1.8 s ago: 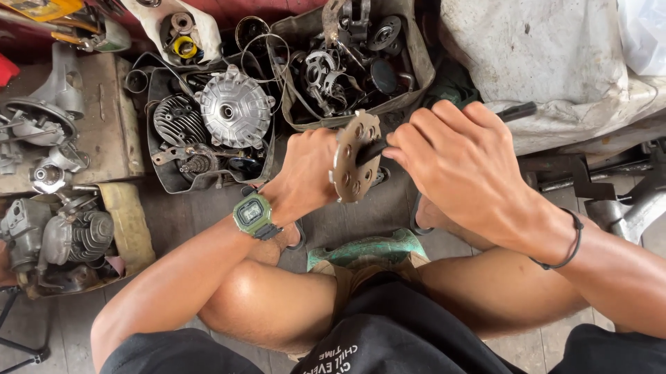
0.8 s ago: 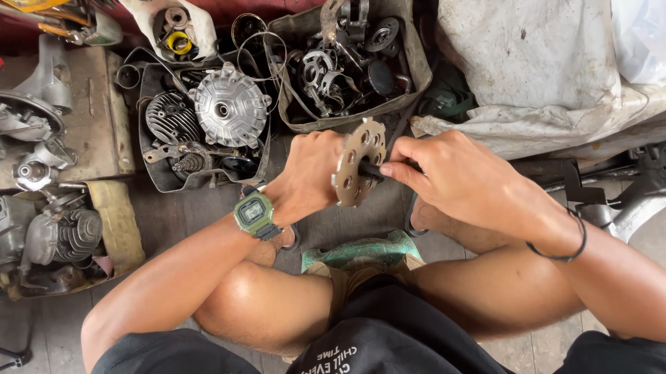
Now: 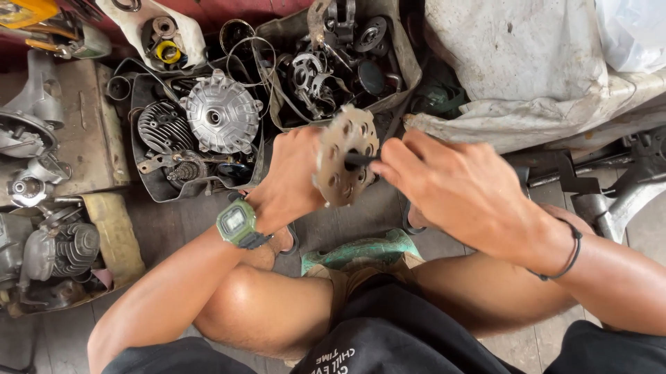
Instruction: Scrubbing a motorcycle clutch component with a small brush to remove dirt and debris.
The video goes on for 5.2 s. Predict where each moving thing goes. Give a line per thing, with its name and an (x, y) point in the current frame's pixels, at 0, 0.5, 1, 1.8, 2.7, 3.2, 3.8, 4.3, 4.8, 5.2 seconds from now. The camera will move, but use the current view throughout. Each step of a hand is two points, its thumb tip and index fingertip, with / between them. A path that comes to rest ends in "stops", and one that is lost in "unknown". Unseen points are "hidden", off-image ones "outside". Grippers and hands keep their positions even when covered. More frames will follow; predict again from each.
round notched metal clutch plate with holes: (346, 157) (355, 164) (345, 156) (346, 160) (355, 180) (345, 157) (336, 146) (334, 151) (270, 102) (270, 101)
small black scrub brush: (363, 160) (375, 162) (369, 152) (377, 182) (375, 170) (367, 170) (440, 100) (411, 105) (381, 117) (349, 127)
left hand: (359, 174)/(326, 167) (365, 177)/(343, 172) (348, 178)/(341, 161) (351, 133)/(342, 147) (359, 170)/(348, 174) (349, 170)/(331, 161) (345, 143)/(352, 121) (346, 144)/(359, 120) (297, 86)/(337, 44) (301, 89)/(344, 38)
right hand: (377, 170)/(406, 165) (381, 166)/(410, 157) (381, 158)/(411, 162) (380, 167)/(384, 196) (396, 154)/(401, 169) (382, 167)/(408, 188) (437, 110)/(437, 89) (430, 118)/(430, 97) (401, 135)/(397, 109) (391, 142)/(361, 118)

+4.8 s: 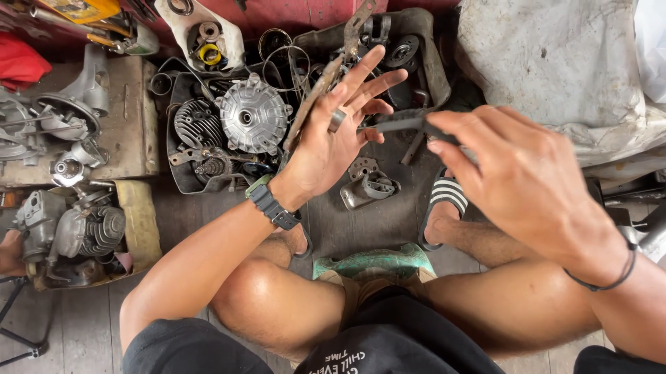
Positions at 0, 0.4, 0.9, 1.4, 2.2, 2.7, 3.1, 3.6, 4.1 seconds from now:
round notched metal clutch plate with holes: (314, 102) (316, 100) (317, 108) (330, 119) (361, 134) (369, 157) (363, 150) (365, 163) (366, 165)
small black scrub brush: (418, 124) (388, 130) (385, 133) (394, 160) (430, 138) (409, 152) (403, 159) (409, 165) (405, 161)
left hand: (343, 87)/(381, 52) (348, 89)/(390, 47) (354, 96)/(390, 48) (372, 114)/(398, 59) (361, 119)/(395, 101) (389, 183)/(401, 147) (367, 169)/(357, 163) (371, 170)/(355, 171) (367, 179)/(352, 172)
right hand: (437, 142)/(435, 117) (427, 148)/(401, 122) (441, 152)/(398, 125) (409, 165)/(388, 182) (482, 141)/(456, 139) (457, 144)/(426, 147) (452, 178)/(434, 165) (421, 170)/(426, 162) (452, 152)/(424, 154)

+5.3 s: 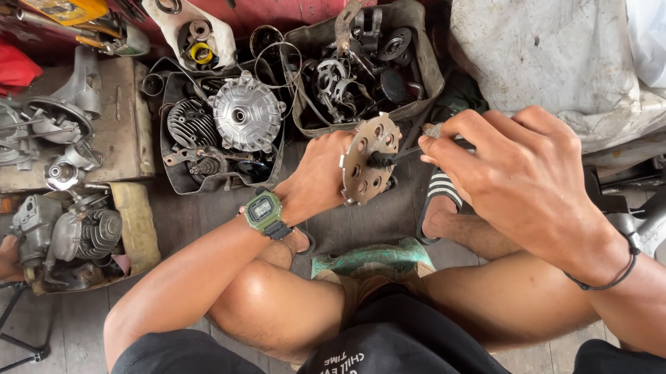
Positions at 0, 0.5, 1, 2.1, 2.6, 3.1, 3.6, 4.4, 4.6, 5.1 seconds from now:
round notched metal clutch plate with holes: (369, 158) (376, 156) (379, 161) (381, 173) (379, 181) (384, 180) (383, 183) (388, 185) (392, 183) (391, 188)
small black scrub brush: (407, 152) (417, 156) (402, 171) (412, 151) (405, 183) (414, 148) (404, 174) (407, 167) (418, 147) (410, 155)
left hand: (388, 177)/(355, 164) (391, 166)/(373, 154) (396, 173)/(411, 157) (392, 187)/(385, 171) (387, 195)/(376, 181) (390, 199)/(393, 163) (386, 202)/(375, 179) (395, 207)/(392, 172) (385, 211)/(388, 163) (386, 214)/(391, 166)
right hand: (444, 131)/(434, 149) (447, 160)/(474, 165) (426, 167)/(445, 160) (407, 159)/(440, 140) (398, 189)/(425, 164) (409, 151)/(454, 135) (397, 177)/(432, 152) (400, 169)/(439, 145) (403, 157)/(446, 139) (403, 155)/(442, 138)

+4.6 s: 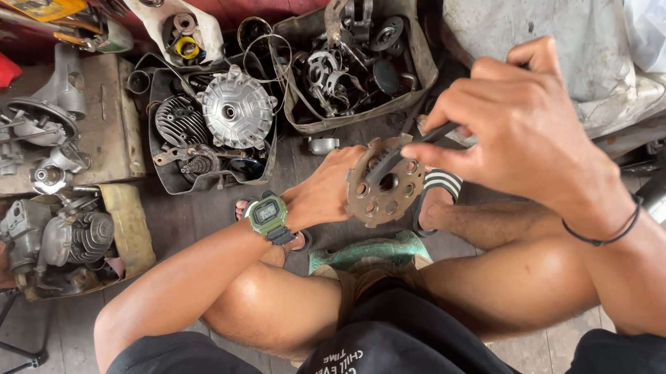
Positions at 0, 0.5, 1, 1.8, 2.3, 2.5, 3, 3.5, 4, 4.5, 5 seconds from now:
small black scrub brush: (411, 145) (402, 153) (410, 152) (391, 174) (397, 158) (404, 139) (393, 165) (394, 147) (403, 135) (393, 166) (395, 148)
left hand: (380, 210)/(381, 161) (380, 212)/(385, 164) (377, 220)/(384, 157) (382, 216)/(374, 176) (375, 209)/(369, 172) (367, 210)/(372, 168) (380, 211)/(369, 175) (378, 211)/(376, 159) (372, 213)/(375, 161) (382, 210)/(379, 163) (381, 213)/(377, 152)
right hand: (396, 156)/(439, 136) (395, 154)/(435, 135) (392, 155)/(439, 142) (381, 169)/(428, 152) (384, 159)/(429, 140) (391, 151)/(433, 132) (380, 164)/(428, 147) (387, 150)/(438, 133) (388, 151)/(432, 125) (380, 166)/(429, 147) (383, 155)/(431, 133)

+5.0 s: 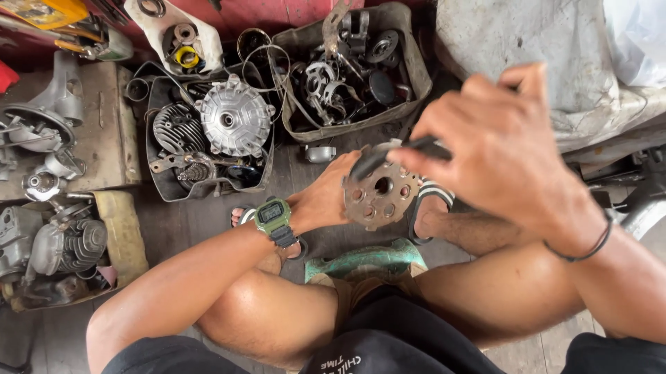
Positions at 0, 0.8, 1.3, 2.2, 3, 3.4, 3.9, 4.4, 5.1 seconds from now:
round notched metal clutch plate with holes: (382, 185) (383, 184) (380, 186) (375, 178) (372, 171) (372, 178) (370, 170) (365, 151) (367, 149)
small black scrub brush: (395, 151) (395, 151) (393, 168) (406, 144) (398, 156) (388, 187) (388, 179) (388, 166) (391, 150)
left hand: (381, 216)/(376, 156) (378, 215)/(377, 174) (379, 214)/(379, 163) (395, 201)/(398, 154) (395, 198)/(400, 153) (382, 175)/(370, 176) (392, 188)/(386, 163) (386, 165)/(386, 132) (390, 157)/(377, 143)
right hand: (385, 158)/(431, 137) (387, 164)/(429, 143) (384, 167)/(431, 150) (398, 150)/(437, 138) (386, 168)/(430, 154) (378, 187)/(415, 169) (380, 177)/(421, 157) (383, 165)/(419, 149) (388, 151)/(423, 141)

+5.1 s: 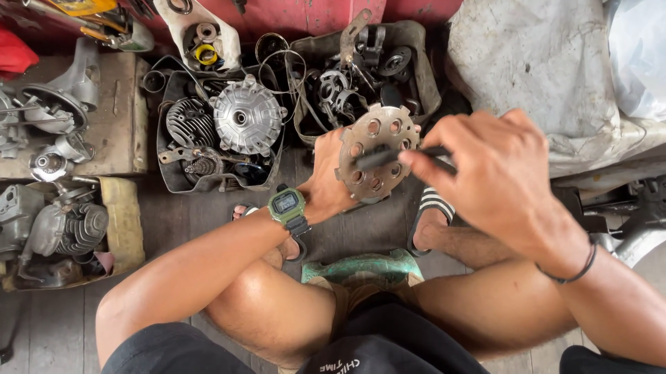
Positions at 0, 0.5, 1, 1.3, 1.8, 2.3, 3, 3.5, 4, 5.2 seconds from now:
round notched metal clutch plate with holes: (379, 154) (380, 159) (381, 159) (381, 159) (382, 161) (380, 162) (381, 172) (382, 179) stops
small black scrub brush: (404, 155) (415, 156) (414, 165) (409, 170) (411, 165) (408, 167) (398, 186) (397, 186) (392, 188) (393, 189)
left hand: (400, 163)/(388, 149) (405, 173)/(398, 142) (405, 177)/(389, 153) (399, 173)/(380, 158) (402, 171)/(384, 157) (399, 179)/(373, 167) (384, 187)/(367, 174) (398, 202)/(362, 182) (389, 213)/(373, 179) (396, 203)/(372, 186)
right hand: (402, 155)/(434, 149) (404, 169)/(437, 156) (400, 179)/(432, 159) (399, 174)/(436, 161) (397, 175)/(433, 156) (393, 181)/(427, 160) (390, 193)/(427, 170) (390, 191)/(426, 170) (385, 195)/(420, 172) (388, 191)/(427, 171)

